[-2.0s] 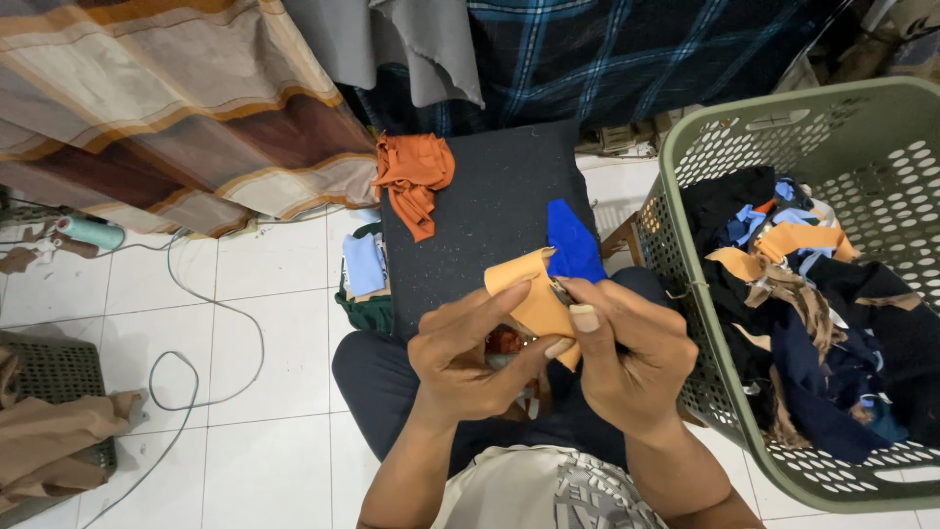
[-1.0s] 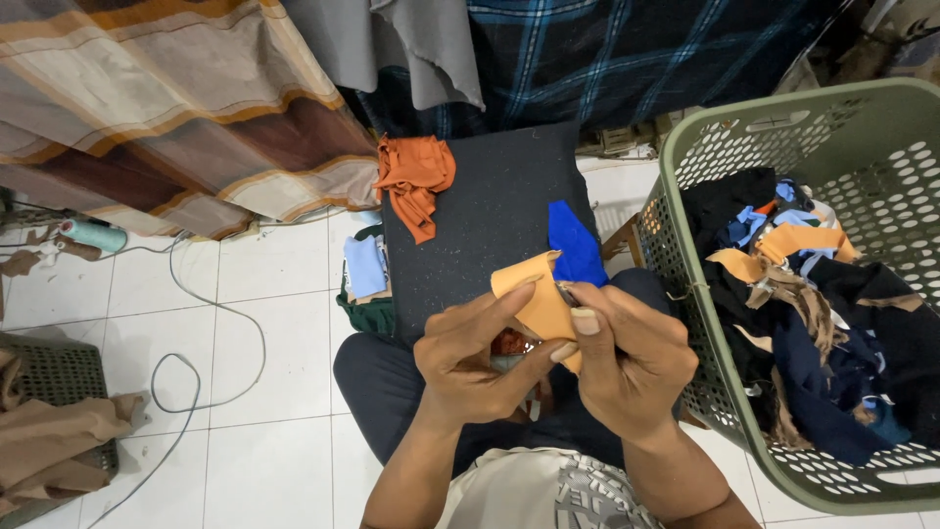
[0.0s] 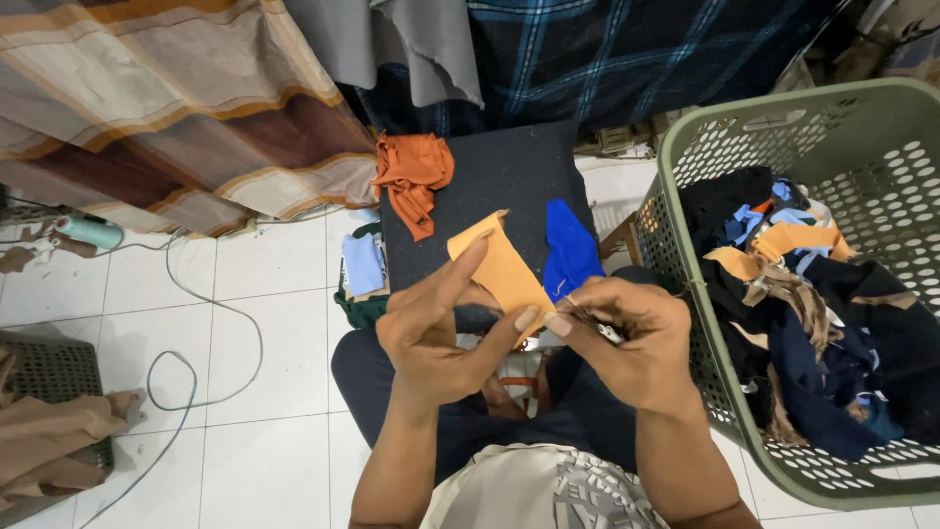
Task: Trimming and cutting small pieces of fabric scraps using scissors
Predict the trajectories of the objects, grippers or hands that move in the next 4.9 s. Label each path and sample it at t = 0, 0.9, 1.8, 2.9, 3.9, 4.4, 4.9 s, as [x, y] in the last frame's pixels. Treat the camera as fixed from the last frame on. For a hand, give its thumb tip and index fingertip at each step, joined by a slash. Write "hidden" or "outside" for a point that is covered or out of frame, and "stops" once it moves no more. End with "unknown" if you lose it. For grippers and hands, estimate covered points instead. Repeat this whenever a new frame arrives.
light orange fabric strip: [502, 272] [500, 270] [484, 260] [511, 261] [505, 260] [505, 268] [506, 268]
small black thread snips: [602, 326] [643, 278] [568, 287] [565, 272] [581, 286] [576, 305] [570, 302]
left hand: [529, 311]/[480, 242] [526, 305]/[473, 234] [458, 238]/[433, 186] [500, 275]/[494, 242] [525, 282]/[472, 224] [536, 299]/[473, 236] [539, 299]/[476, 237]
right hand: [548, 319]/[560, 313] [582, 268]/[582, 276] [513, 299]/[520, 286] [515, 283]/[520, 259] [597, 287]/[565, 262] [584, 314]/[576, 281] [581, 317]/[573, 284]

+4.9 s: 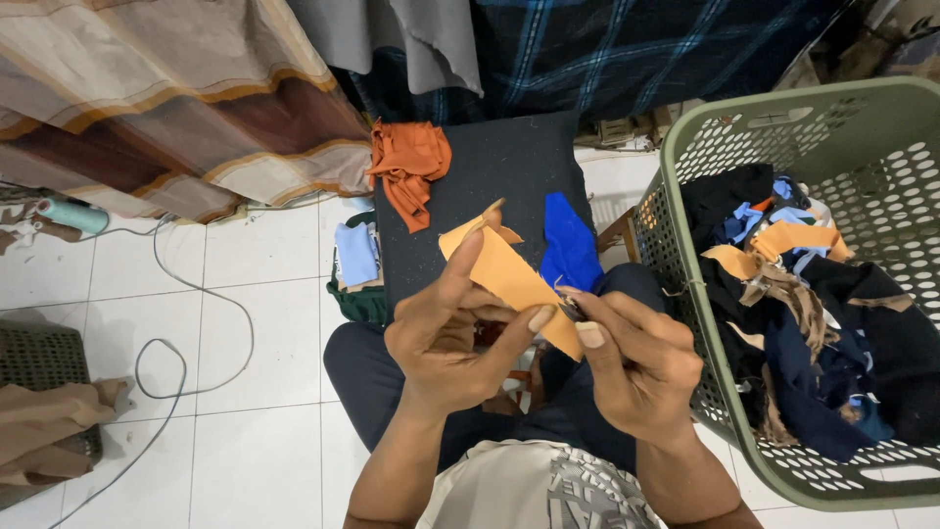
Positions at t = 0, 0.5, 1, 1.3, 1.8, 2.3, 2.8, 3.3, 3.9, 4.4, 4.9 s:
light orange fabric strip: [508, 276] [508, 273] [511, 276] [510, 280] [509, 278] [519, 283] [521, 284] [520, 286] [522, 291] [521, 281] [522, 275]
small black thread snips: [573, 310] [572, 307] [569, 308] [566, 308] [566, 307] [569, 306] [568, 305] [566, 306] [564, 307] [565, 296] [563, 286]
left hand: [541, 309]/[477, 243] [542, 306]/[475, 239] [541, 310]/[482, 248] [539, 313]/[478, 250] [541, 312]/[477, 245] [549, 316]/[490, 251] [550, 320]/[493, 251] [549, 321]/[495, 255] [551, 328]/[497, 264] [549, 321]/[495, 253] [554, 317]/[499, 246]
right hand: [584, 326]/[576, 290] [584, 323]/[573, 288] [584, 324]/[568, 293] [582, 326]/[566, 294] [582, 324]/[569, 295] [588, 321]/[571, 293] [584, 323]/[569, 293] [580, 320]/[566, 292] [578, 321]/[561, 295] [579, 310]/[562, 286] [580, 300]/[545, 328]

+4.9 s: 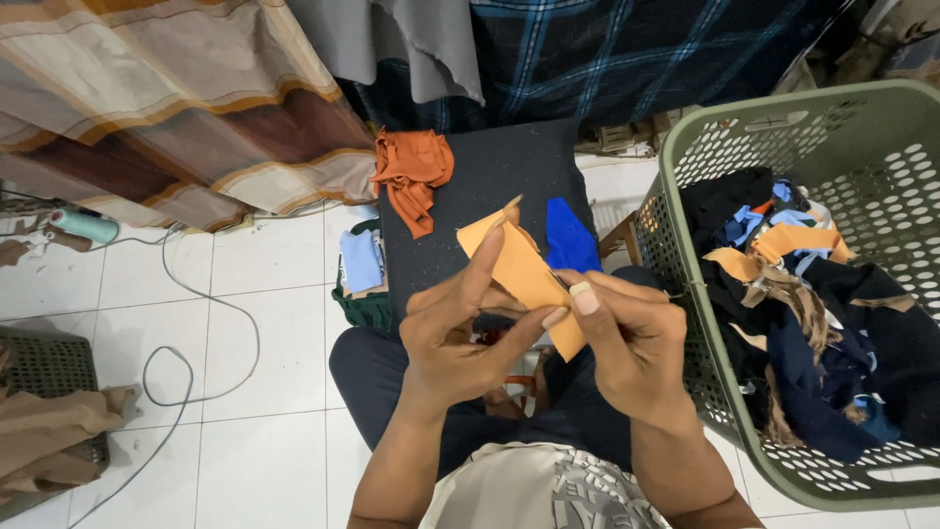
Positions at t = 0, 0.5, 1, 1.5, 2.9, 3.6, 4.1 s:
light orange fabric strip: [523, 270] [519, 273] [521, 277] [520, 279] [492, 249] [491, 256] [488, 259]
small black thread snips: [562, 282] [558, 283] [558, 287] [558, 285] [583, 297] [559, 289] [556, 295]
left hand: [554, 311]/[500, 242] [551, 311]/[499, 244] [551, 321]/[500, 251] [551, 322]/[497, 253] [538, 294]/[437, 208] [541, 298]/[435, 220] [538, 299]/[435, 221]
right hand: [579, 295]/[546, 323] [572, 295]/[545, 305] [573, 299]/[549, 313] [572, 297]/[556, 332] [610, 291]/[563, 279] [580, 302]/[553, 279] [579, 301]/[552, 292]

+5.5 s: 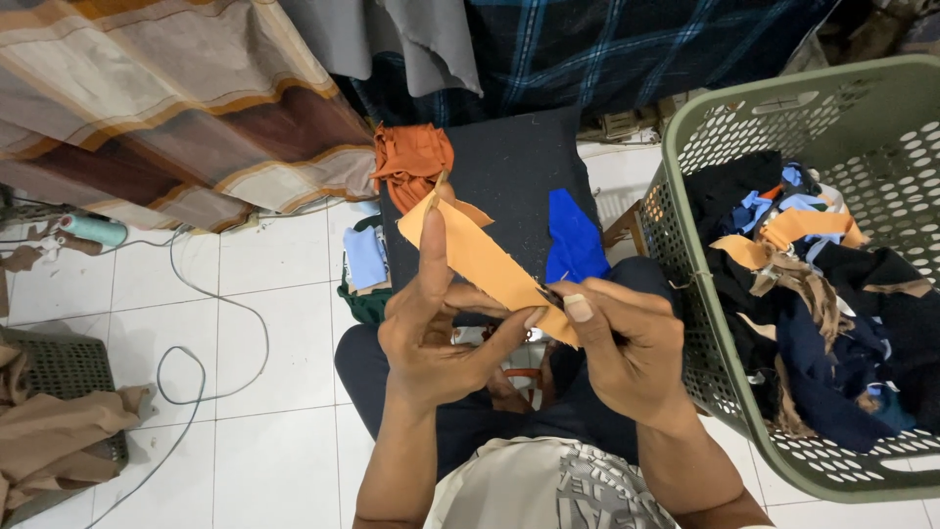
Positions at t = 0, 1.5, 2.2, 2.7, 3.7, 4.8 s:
left hand: [534, 302]/[432, 226] [531, 307]/[434, 236] [539, 313]/[445, 236] [536, 313]/[443, 234] [532, 318]/[447, 242] [543, 322]/[460, 240]
right hand: [573, 302]/[551, 297] [570, 304]/[564, 337] [561, 300]/[537, 302] [561, 301]/[533, 303] [568, 291]/[545, 304] [565, 295]/[550, 327]

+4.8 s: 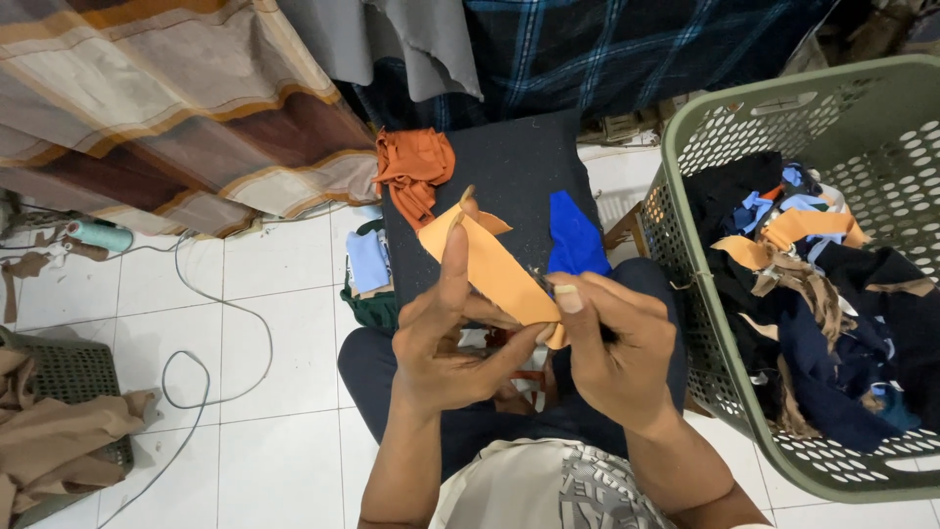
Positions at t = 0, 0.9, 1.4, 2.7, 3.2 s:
light orange fabric strip: [493, 272] [497, 244] [531, 256] [507, 277] [507, 281]
small black thread snips: [546, 285] [595, 288] [576, 264] [551, 292] [551, 293]
left hand: [542, 320]/[459, 240] [509, 261]/[415, 169] [489, 269]/[488, 261] [537, 306]/[476, 237] [545, 309]/[481, 238]
right hand: [563, 293]/[550, 325] [554, 286]/[556, 303] [543, 264]/[543, 242] [572, 303]/[551, 270] [569, 307]/[549, 282]

